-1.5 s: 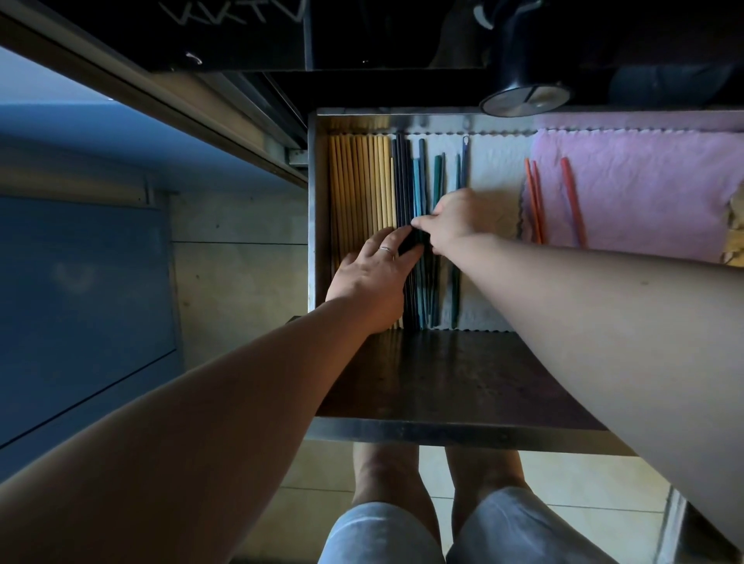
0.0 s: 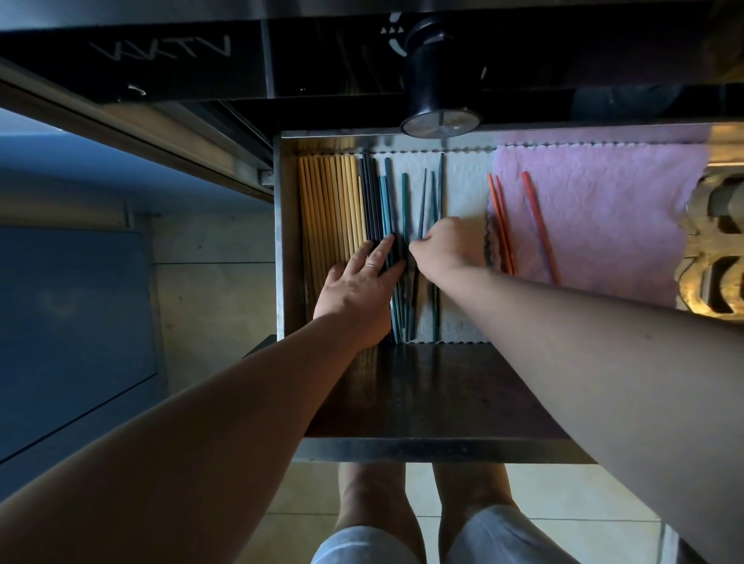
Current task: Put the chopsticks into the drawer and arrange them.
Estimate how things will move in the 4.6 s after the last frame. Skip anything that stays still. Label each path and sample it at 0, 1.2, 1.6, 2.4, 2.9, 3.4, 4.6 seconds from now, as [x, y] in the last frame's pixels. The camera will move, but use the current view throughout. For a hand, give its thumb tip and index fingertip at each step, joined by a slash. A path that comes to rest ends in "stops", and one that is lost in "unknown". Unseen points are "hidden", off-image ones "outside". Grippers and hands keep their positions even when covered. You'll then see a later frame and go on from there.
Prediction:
thin green chopstick: [435, 227] [441, 236] [402, 243] stops
blue-gray chopstick: [441, 215] [441, 215] [441, 215] [452, 236] [415, 241] [408, 240] [408, 243]
thick green chopstick: [406, 254] [421, 252] stops
left hand: [374, 298]/[404, 250] [392, 294]/[425, 248] [368, 291]/[390, 237] [378, 291]/[405, 242] [374, 293]/[398, 239] [371, 295]/[398, 241] [367, 289]/[390, 233]
right hand: [416, 239]/[425, 247] [442, 220]/[448, 221] [398, 228]/[410, 242] [455, 218]/[453, 220] [416, 226]/[418, 234] [409, 236]/[406, 246] [404, 228]/[399, 234]

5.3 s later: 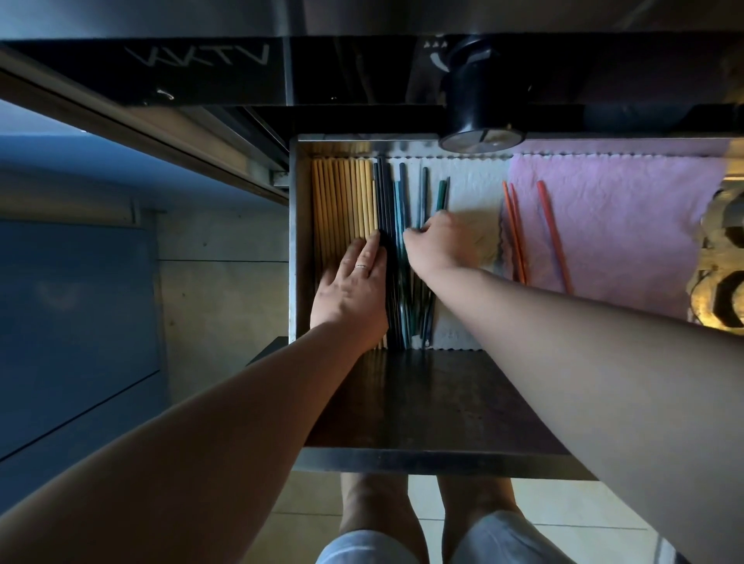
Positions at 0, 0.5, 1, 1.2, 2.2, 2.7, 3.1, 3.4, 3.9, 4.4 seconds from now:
thin green chopstick: [422, 249] [461, 251] [461, 265] [459, 265] [446, 257] [430, 249] stops
blue-gray chopstick: [420, 227] [421, 251] [412, 253] [411, 252] [411, 249] [411, 249] [411, 249] [411, 249] hidden hidden
dark gray chopstick: [436, 263] [436, 263] [431, 262] [430, 261] [417, 256] [418, 256] [417, 255] [417, 255] hidden hidden
left hand: [366, 295]/[383, 234] [407, 285]/[434, 232] [390, 298]/[415, 244] [390, 297]/[417, 244] [391, 299]/[424, 249] [384, 304]/[422, 256] [381, 308]/[423, 256] [404, 303]/[429, 258] [520, 298]/[521, 304] [533, 284]/[515, 273]
right hand: [410, 226]/[422, 229] [462, 229]/[459, 229] [432, 251]/[439, 257] [432, 253]/[435, 260] [438, 238]/[438, 251] [444, 244]/[435, 243] [442, 243]/[435, 236] [458, 249]/[448, 237] [593, 278]/[580, 264] [559, 281]/[564, 275]

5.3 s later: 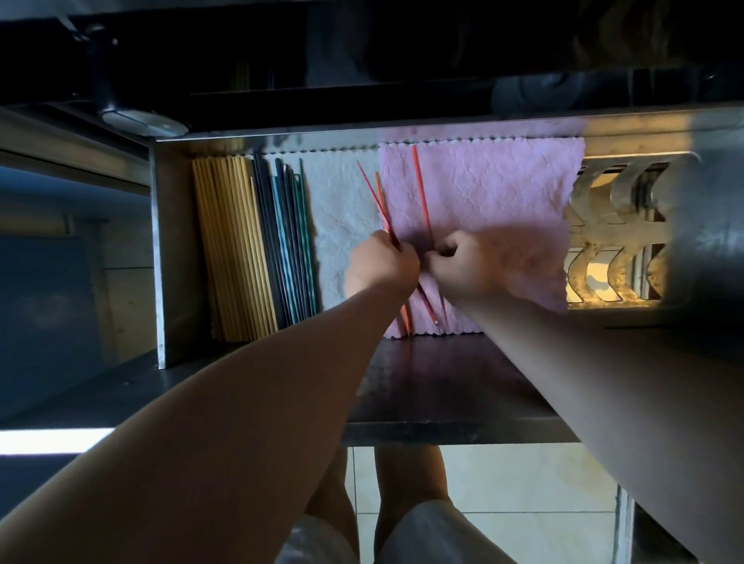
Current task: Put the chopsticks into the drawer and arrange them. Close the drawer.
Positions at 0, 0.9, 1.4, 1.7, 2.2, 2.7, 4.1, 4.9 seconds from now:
stainless steel drawer: [453, 277] [453, 277] [453, 277] [453, 277] [453, 277] [453, 277] [488, 284] [500, 280]
red chopstick: [429, 235] [320, 254] [302, 255] [302, 255] [295, 256] [303, 244] stops
red chopstick: [398, 244] [303, 253] [289, 253] [289, 254] [290, 247] stops
orange chopstick: [394, 255] [394, 255] [394, 255] [394, 255] [393, 252] [324, 249] [303, 256] [303, 256]
left hand: [402, 245]/[398, 256] [309, 258]/[305, 265] [289, 274]/[303, 224] [287, 291]/[320, 230] [279, 289]/[318, 234] [282, 290]/[310, 235] [262, 540]/[281, 461] [309, 500]/[341, 492]
right hand: [427, 255]/[430, 258] [328, 265]/[337, 279] [332, 265]/[322, 274] [352, 249]/[346, 249] [390, 249]/[402, 244] [330, 244]/[332, 260] [414, 555]/[406, 493] [530, 532]/[506, 500]

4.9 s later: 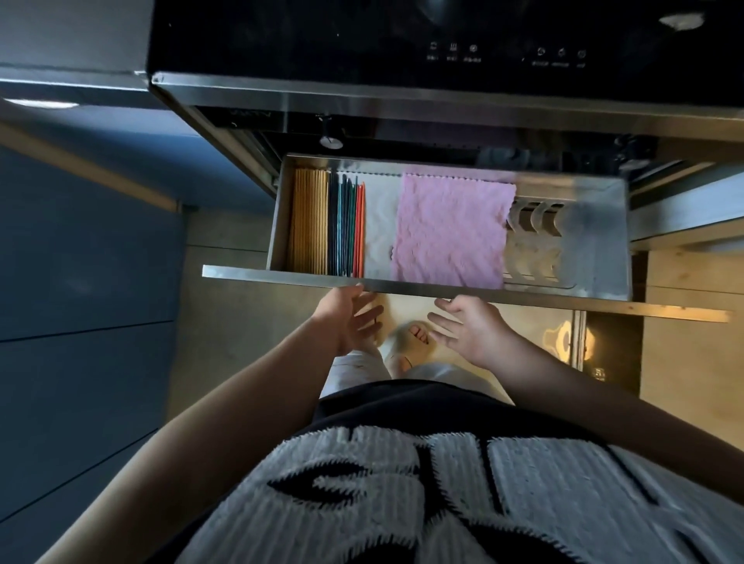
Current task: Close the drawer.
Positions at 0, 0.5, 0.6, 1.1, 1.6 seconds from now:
stainless steel drawer: [453, 235] [452, 199] [452, 192] [454, 164] [449, 150]
left hand: [361, 292]/[374, 291] [376, 260]/[377, 250] [377, 247]/[374, 235] [378, 191]/[372, 182] [383, 161]/[385, 154]
right hand: [447, 310]/[440, 303] [453, 267]/[450, 258] [455, 253]/[449, 245] [455, 188]/[450, 178] [454, 157]/[449, 144]

